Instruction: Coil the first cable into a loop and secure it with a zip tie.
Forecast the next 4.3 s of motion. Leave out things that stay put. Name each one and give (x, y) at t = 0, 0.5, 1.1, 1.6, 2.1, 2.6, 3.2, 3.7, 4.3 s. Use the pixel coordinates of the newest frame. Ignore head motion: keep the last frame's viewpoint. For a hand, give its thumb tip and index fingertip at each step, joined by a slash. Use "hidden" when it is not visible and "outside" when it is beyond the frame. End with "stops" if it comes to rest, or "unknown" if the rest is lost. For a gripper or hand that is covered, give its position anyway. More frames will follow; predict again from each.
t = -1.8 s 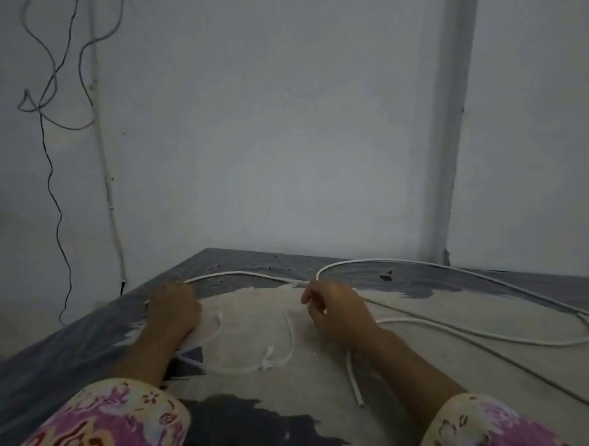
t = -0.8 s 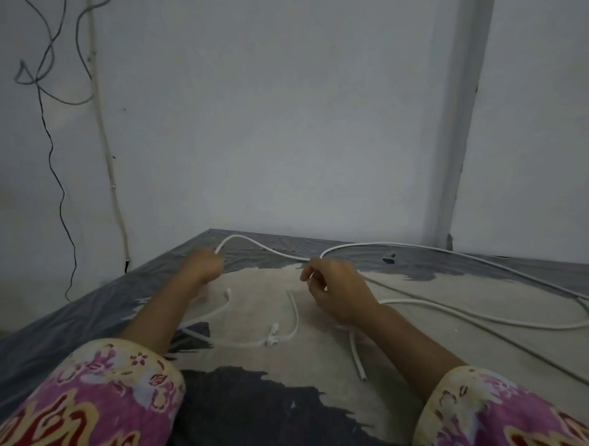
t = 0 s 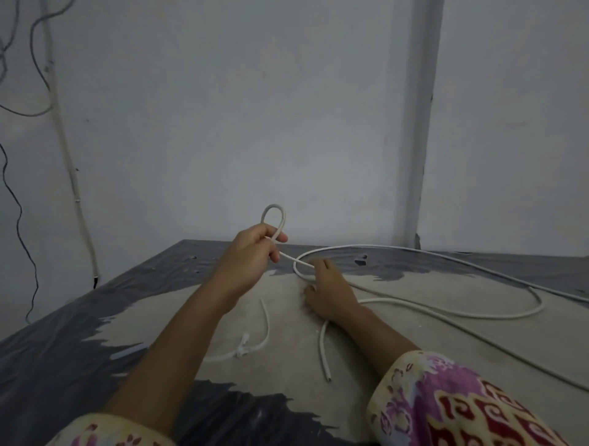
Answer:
white cable: (368, 291) (373, 293) (367, 295) (312, 284) (338, 249) (362, 219) (389, 176) (354, 205) (402, 239)
left hand: (267, 243)/(288, 240) (285, 230)/(316, 234) (266, 217)/(293, 219) (282, 225)/(303, 224) (314, 228)/(308, 259) (313, 215)/(321, 236) (334, 148)/(345, 160) (341, 171)/(362, 173) (383, 199)/(390, 221)
right hand: (309, 286)/(311, 268) (305, 269)/(314, 233) (291, 258)/(293, 268) (323, 284)/(312, 282) (348, 243)/(364, 240) (390, 219)/(388, 229) (435, 247)/(430, 250) (391, 248)/(393, 259) (382, 218)/(413, 207)

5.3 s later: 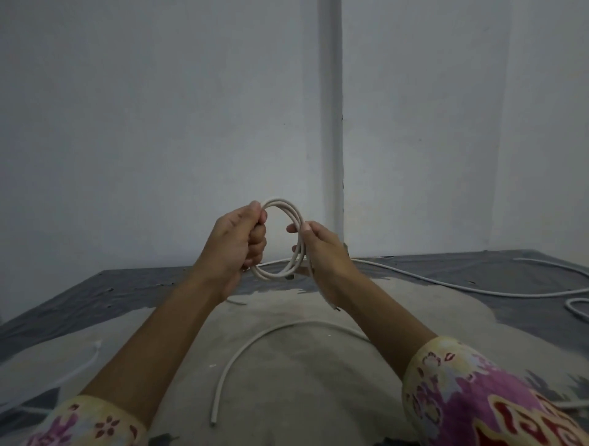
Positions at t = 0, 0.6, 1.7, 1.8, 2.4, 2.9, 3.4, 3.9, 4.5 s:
white cable: (279, 239) (285, 241) (252, 236) (254, 235) (267, 239) (275, 240) (278, 247) (286, 261) (237, 281)
left hand: (257, 200)/(266, 222) (254, 221)/(266, 239) (225, 208)/(240, 221) (221, 208)/(240, 225) (229, 214)/(249, 242) (258, 234)/(264, 245) (261, 226)/(249, 221) (281, 257)/(276, 261) (236, 250)/(235, 265)
right hand: (302, 224)/(284, 234) (317, 221)/(303, 227) (264, 264)/(269, 264) (265, 261)/(273, 263) (257, 271)/(267, 267) (273, 260)/(275, 260) (268, 265)/(285, 272) (274, 266)/(284, 272) (236, 252)/(247, 270)

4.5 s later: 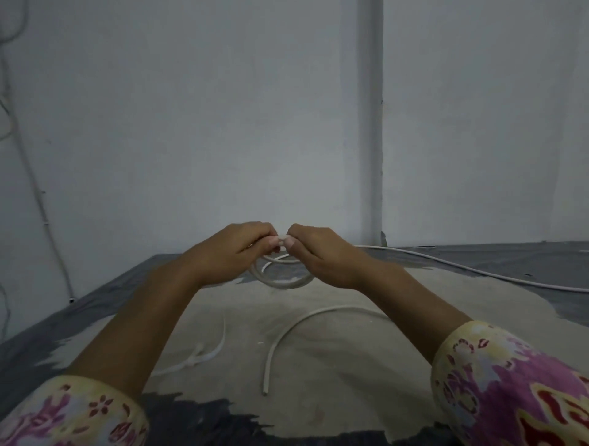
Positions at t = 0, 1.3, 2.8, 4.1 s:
white cable: (282, 265) (235, 272) (294, 286) (284, 266)
white zip tie: (221, 347) (274, 248) (303, 266) (293, 250)
left hand: (280, 235)/(279, 250) (226, 242)/(234, 259) (289, 233)/(294, 244) (247, 227)/(262, 250)
right hand: (280, 237)/(291, 254) (280, 247)/(282, 258) (309, 224)/(296, 237) (299, 226)/(295, 216)

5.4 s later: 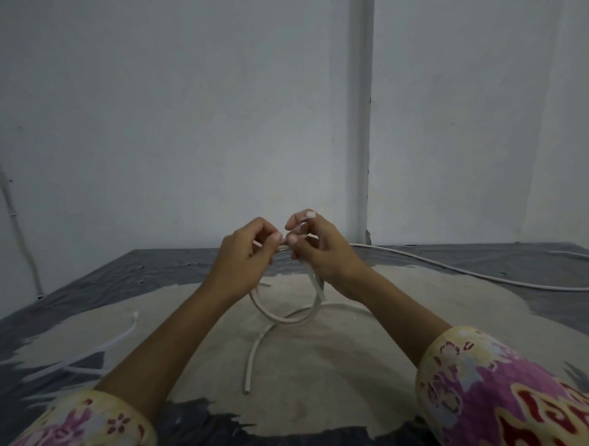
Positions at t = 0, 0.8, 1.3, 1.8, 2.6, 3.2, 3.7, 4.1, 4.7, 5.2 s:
white cable: (285, 282) (283, 269) (280, 283) (285, 290) (280, 287) (289, 285) (281, 285) (280, 285) (291, 289) (284, 296)
white zip tie: (315, 253) (329, 244) (334, 238) (322, 258) (318, 248) (310, 253) (305, 262) (304, 253) (293, 241) (288, 248)
left hand: (279, 230)/(280, 239) (257, 227)/(272, 224) (281, 238)/(287, 231) (292, 240)/(303, 232) (287, 242)/(288, 230) (284, 240)/(293, 240) (280, 242)/(287, 238) (281, 240)/(285, 237) (285, 242)/(291, 238) (283, 247)/(293, 236)
right hand: (287, 235)/(285, 229) (313, 235)/(330, 213) (307, 224)/(330, 214) (299, 245)/(320, 230) (302, 225)/(312, 225) (290, 232)/(309, 221) (283, 239)/(310, 226) (294, 224)/(301, 230) (290, 224)/(295, 228) (286, 251)/(284, 228)

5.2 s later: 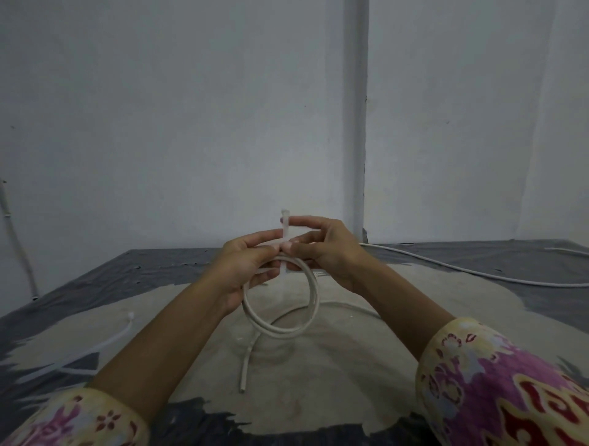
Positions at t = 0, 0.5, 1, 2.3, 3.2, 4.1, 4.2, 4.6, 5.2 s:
white cable: (281, 295) (274, 287) (280, 290) (292, 293) (283, 297) (288, 297) (289, 296) (303, 296) (289, 290)
white zip tie: (284, 246) (270, 253) (278, 243) (288, 243) (296, 251) (294, 249) (297, 244) (310, 240) (296, 238)
left hand: (279, 246)/(290, 235) (264, 244)/(266, 236) (270, 246)/(272, 228) (277, 248)/(279, 228) (278, 245)/(293, 239) (278, 246)/(290, 237) (280, 245)/(292, 235) (292, 247)/(305, 246) (296, 241)/(291, 242)
right hand: (282, 249)/(280, 227) (270, 283)/(260, 254) (274, 239)/(274, 238) (280, 229)/(279, 217) (293, 239)/(296, 233) (294, 235)/(296, 239) (297, 234)/(306, 236) (308, 220)/(311, 228) (294, 239)/(305, 238)

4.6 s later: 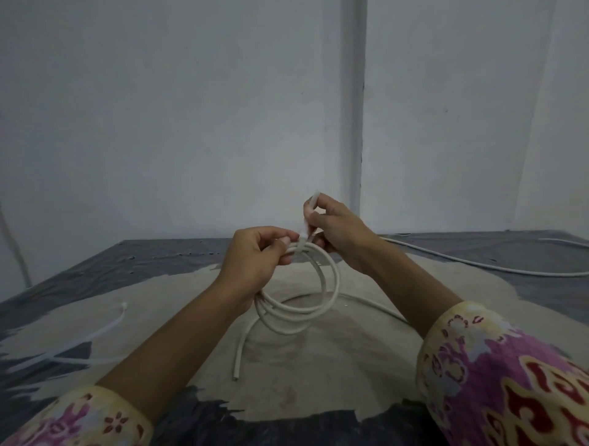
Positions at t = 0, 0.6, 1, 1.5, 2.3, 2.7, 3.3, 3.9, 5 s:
white cable: (297, 285) (282, 278) (274, 281) (264, 278) (263, 259) (266, 263) (272, 277) (286, 288) (298, 290)
white zip tie: (305, 228) (290, 226) (280, 233) (262, 233) (251, 211) (252, 214) (275, 220) (296, 234) (302, 241)
left hand: (286, 236)/(299, 235) (290, 229)/(285, 230) (283, 237)/(278, 234) (260, 234)/(259, 230) (252, 217)/(252, 209) (254, 221)/(254, 213) (276, 232)/(276, 224) (292, 239)/(299, 229) (307, 251)/(310, 235)
right hand: (302, 208)/(305, 217) (287, 227)/(299, 226) (301, 231)/(294, 243) (294, 279)/(293, 276) (288, 232)/(279, 223) (284, 230)/(274, 229) (275, 215)/(268, 219) (294, 210)/(296, 226) (300, 219)/(301, 228)

